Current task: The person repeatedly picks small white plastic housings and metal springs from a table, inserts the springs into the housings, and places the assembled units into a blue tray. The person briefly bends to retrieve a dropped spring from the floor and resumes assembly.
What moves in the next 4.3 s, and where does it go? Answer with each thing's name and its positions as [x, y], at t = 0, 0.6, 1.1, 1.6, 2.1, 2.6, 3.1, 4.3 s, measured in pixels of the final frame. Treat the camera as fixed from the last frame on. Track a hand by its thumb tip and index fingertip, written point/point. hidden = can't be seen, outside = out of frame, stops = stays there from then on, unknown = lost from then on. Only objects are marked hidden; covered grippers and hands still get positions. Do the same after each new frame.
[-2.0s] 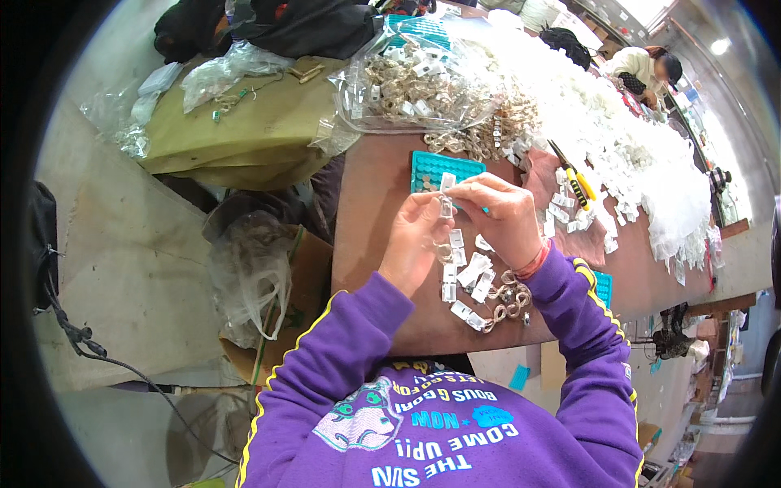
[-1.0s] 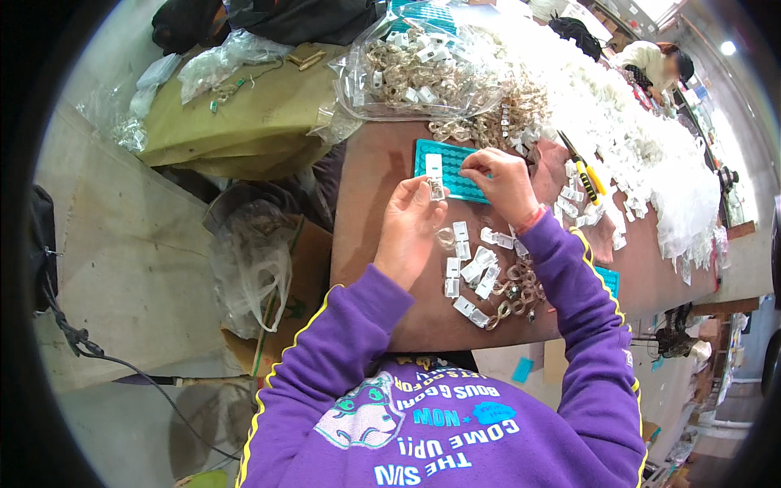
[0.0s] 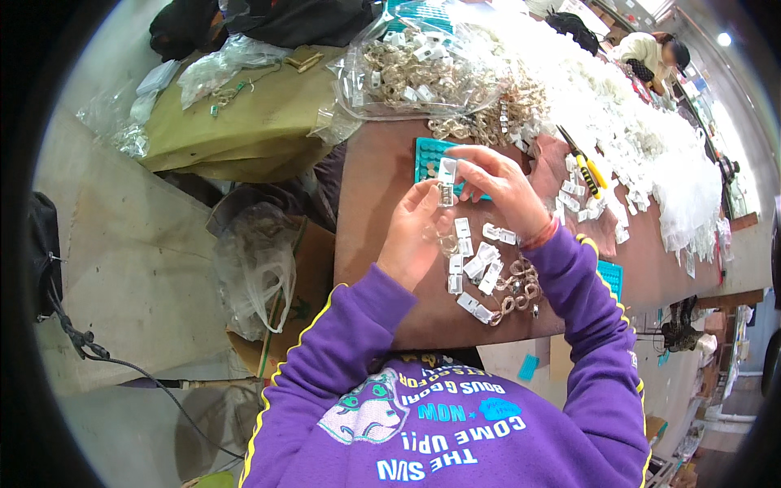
white plastic housing with wire coil: [447, 182] [451, 192] [437, 195] [445, 199] [430, 180] [435, 182] [439, 185] [457, 203]
left hand: [431, 187]/[439, 182] [434, 188]/[442, 181] [423, 185]/[436, 184] [433, 190]/[443, 186] [417, 181]/[421, 172] [421, 183]/[422, 170] [426, 185]/[429, 174] [449, 194]/[455, 190]
right hand: [457, 172]/[452, 157] [448, 198]/[443, 181] [444, 210]/[438, 184] [453, 214]/[444, 187] [478, 185]/[476, 162] [485, 228]/[484, 225] [480, 218]/[482, 214] [473, 205]/[472, 189]

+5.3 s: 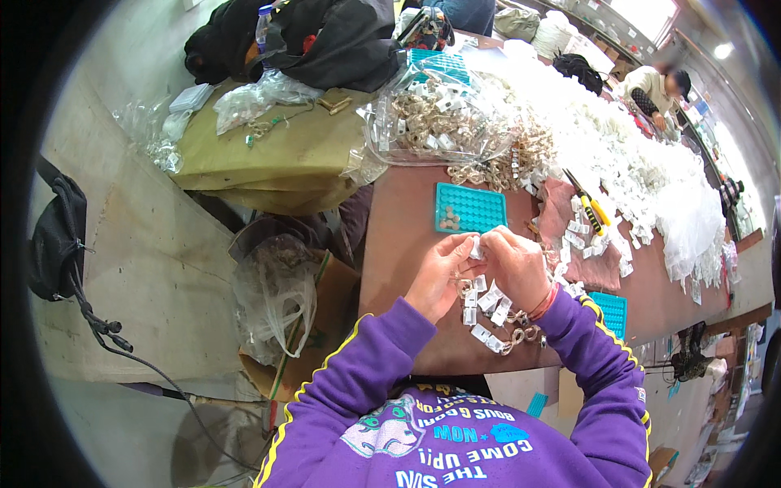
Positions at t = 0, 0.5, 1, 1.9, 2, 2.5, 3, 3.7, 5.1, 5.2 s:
white hinged plastic housing: [470, 306] [470, 306] [470, 306] [470, 306] [470, 306] [470, 306] [470, 306] [470, 306] [458, 260] [459, 261]
coiled copper LED wire: hidden hidden hidden [518, 260] [511, 259] [500, 277] [498, 281] [493, 279] [482, 296] [483, 296]
left hand: [468, 238]/[477, 235] [496, 137]/[494, 89] [526, 227]/[530, 222] [512, 251]/[515, 235] [504, 258]/[511, 238] [493, 268]/[500, 260] [491, 273]/[498, 264] [488, 273]/[483, 269] [455, 271]/[450, 263] [456, 272]/[450, 263]
right hand: [489, 250]/[488, 245] [579, 254]/[578, 248] [578, 260]/[578, 254] [523, 270]/[516, 267] [520, 275]/[513, 274] [510, 288]/[500, 290] [505, 290]/[498, 293] [489, 287]/[499, 277] [482, 274]/[474, 272] [482, 274]/[474, 272]

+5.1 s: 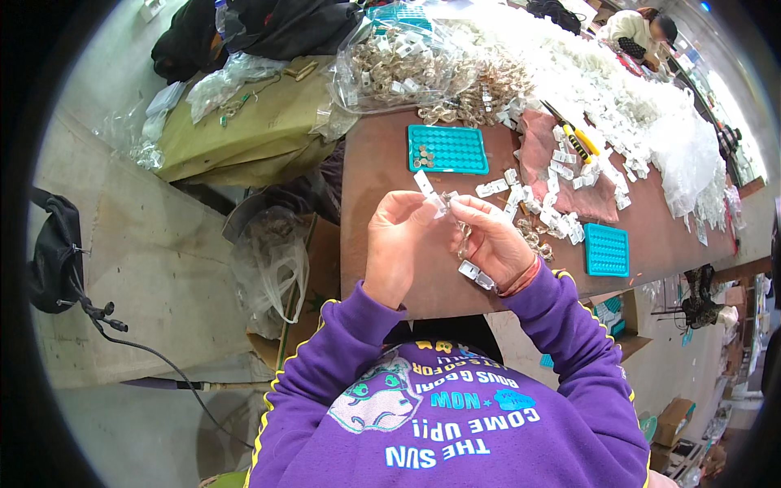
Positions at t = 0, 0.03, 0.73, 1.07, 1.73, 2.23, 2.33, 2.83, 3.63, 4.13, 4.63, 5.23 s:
white hinged plastic housing: [431, 194] [432, 194] [460, 201] [451, 196] [444, 208] [435, 201] [432, 197] [440, 185] [418, 174] [408, 172] [409, 167] [421, 169]
coiled copper LED wire: [463, 229] [464, 230] [473, 242] [477, 218] [477, 215] [477, 214] [475, 215] [461, 242] [440, 225] [421, 221] [423, 217] [435, 218]
left hand: [430, 205]/[424, 199] [431, 206]/[424, 199] [454, 222]/[451, 213] [445, 203]/[439, 198] [440, 204]/[440, 210] [438, 208]/[428, 207] [434, 205]/[424, 203] [441, 198]/[430, 192] [412, 179]/[416, 178] [401, 180]/[402, 177] [402, 175]/[407, 170] [417, 179]/[418, 174]
right hand: [459, 205]/[451, 205] [458, 206]/[451, 206] [467, 224]/[460, 219] [460, 230]/[463, 221] [453, 220]/[455, 217] [454, 220]/[456, 217] [460, 221]/[462, 217] [457, 219]/[457, 208] [443, 203]/[444, 198] [437, 161]/[441, 156] [430, 150]/[425, 145] [431, 177]/[430, 172]

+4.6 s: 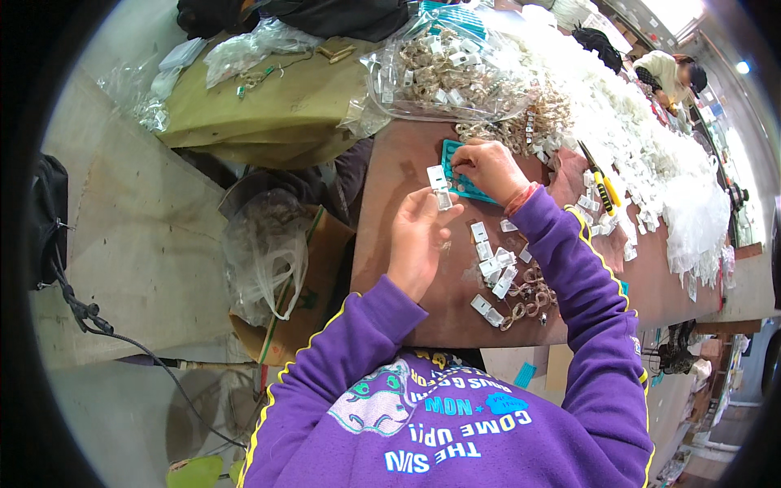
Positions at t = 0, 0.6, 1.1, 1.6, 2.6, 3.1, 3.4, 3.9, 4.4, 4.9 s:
white hinged plastic housing: [439, 187] [453, 193] [456, 196] [432, 187] [445, 200] [458, 205] [447, 212] [461, 216] [470, 215] [460, 204]
coiled copper LED wire: [444, 242] [456, 245] [454, 242] [437, 237] [443, 248] [450, 247] [452, 246] [456, 243] [456, 248] [460, 239]
left hand: [431, 194]/[436, 189] [446, 202]/[446, 195] [445, 200]/[447, 196] [423, 193]/[424, 190] [429, 203]/[434, 201] [441, 203]/[450, 200] [436, 203]/[448, 199] [450, 208]/[468, 202] [463, 215]/[465, 204] [444, 202]/[453, 191]
right hand: [460, 168]/[455, 162] [464, 206]/[463, 200] [464, 209]/[457, 196] [456, 175]/[455, 168] [450, 210]/[450, 203] [455, 197]/[453, 188] [450, 224]/[447, 195] [464, 226]/[463, 208] [469, 229]/[469, 210] [476, 223]/[470, 197]

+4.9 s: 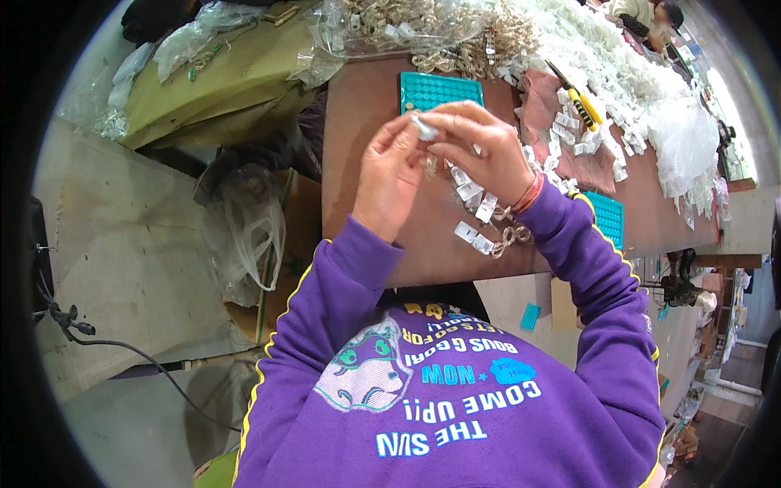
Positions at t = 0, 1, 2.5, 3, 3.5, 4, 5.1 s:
white hinged plastic housing: [423, 127] [394, 117] [442, 145] [443, 147] hidden hidden hidden
white hinged plastic housing: [460, 177] [460, 177] [460, 177] [460, 177] [460, 177] [460, 181] [436, 166]
coiled copper LED wire: [431, 165] [409, 168] [432, 178] [433, 180] hidden hidden hidden
left hand: [407, 128]/[415, 116] [384, 123]/[384, 107] [430, 138]/[444, 132] [429, 139]/[442, 132] [436, 24]/outside [449, 166]/[453, 155] [408, 162]/[404, 162]
right hand: [444, 144]/[432, 116] [435, 203]/[436, 198] [463, 141]/[466, 134] [455, 143]/[459, 138] [561, 157]/[560, 153] [562, 176]/[562, 171] [544, 143]/[542, 139]

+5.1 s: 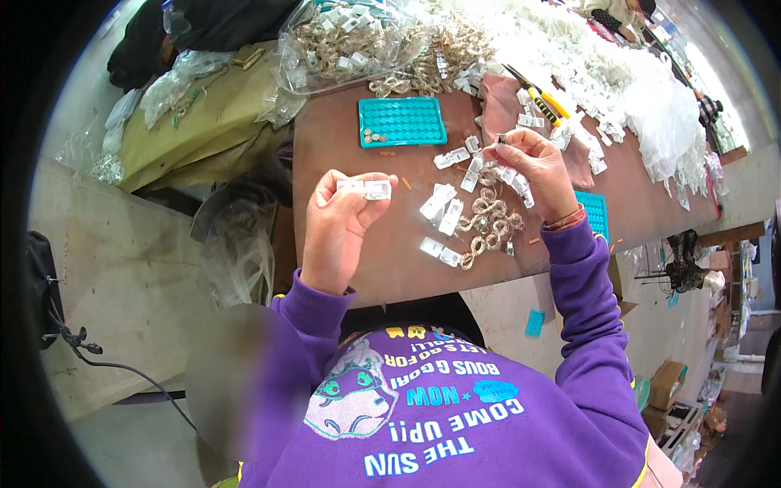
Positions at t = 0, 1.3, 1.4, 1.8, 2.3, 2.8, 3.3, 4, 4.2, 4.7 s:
white hinged plastic housing: [365, 189] [395, 202] [398, 203] [384, 192] [362, 190] [360, 190] [363, 196] [365, 191] [365, 182] [339, 139]
coiled copper LED wire: [492, 156] [412, 255] [402, 255] [415, 225] [417, 221] [409, 228] [402, 225] [385, 198] [382, 192] [374, 180]
left hand: [362, 187]/[357, 188] [401, 209]/[400, 205] [401, 213]/[400, 208] [397, 199]/[390, 198] [385, 193]/[373, 193] [381, 200]/[364, 197] [389, 208]/[367, 205] [376, 200]/[365, 200] [365, 188]/[369, 188] [335, 145]/[340, 144]
right hand: [501, 147]/[500, 144] [414, 221]/[414, 217] [414, 225]/[421, 216] [416, 188]/[414, 201] [420, 228]/[421, 217] [413, 232]/[420, 222] [400, 226]/[400, 215] [401, 220]/[406, 216] [404, 211]/[400, 213] [390, 137]/[392, 131]

